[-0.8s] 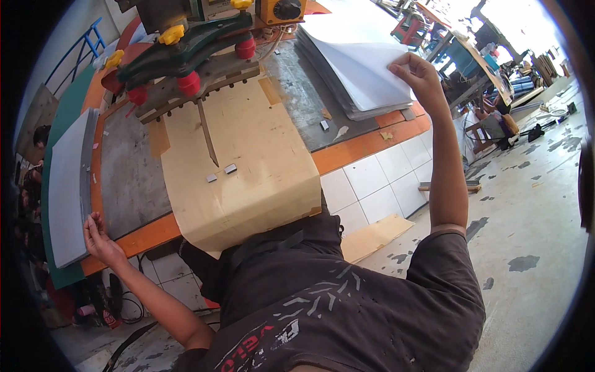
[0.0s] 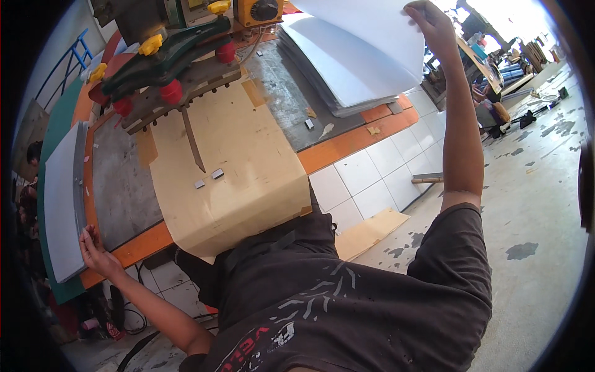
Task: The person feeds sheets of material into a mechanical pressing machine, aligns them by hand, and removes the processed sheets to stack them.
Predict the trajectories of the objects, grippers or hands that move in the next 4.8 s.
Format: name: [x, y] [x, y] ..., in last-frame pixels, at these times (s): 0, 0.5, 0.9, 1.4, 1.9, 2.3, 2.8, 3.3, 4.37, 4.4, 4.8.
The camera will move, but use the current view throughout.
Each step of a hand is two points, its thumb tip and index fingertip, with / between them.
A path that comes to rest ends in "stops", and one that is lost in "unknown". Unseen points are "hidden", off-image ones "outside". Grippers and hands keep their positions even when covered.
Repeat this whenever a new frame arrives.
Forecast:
white sheet: [374, 23] [365, 27] [345, 46] [340, 43] [347, 41] [374, 30] [381, 30] [363, 31] [342, 41] [343, 41] [366, 31]
right hand: [410, 8]/[412, 11] [403, 20]/[401, 17] [369, 89]/[360, 85] [367, 84]/[371, 79] [378, 58]/[381, 64] [412, 16]/[410, 15] [427, 18]/[428, 15] [413, 39]/[402, 30] [377, 71]/[384, 76] [380, 65]/[385, 72] [408, 27]/[405, 29]

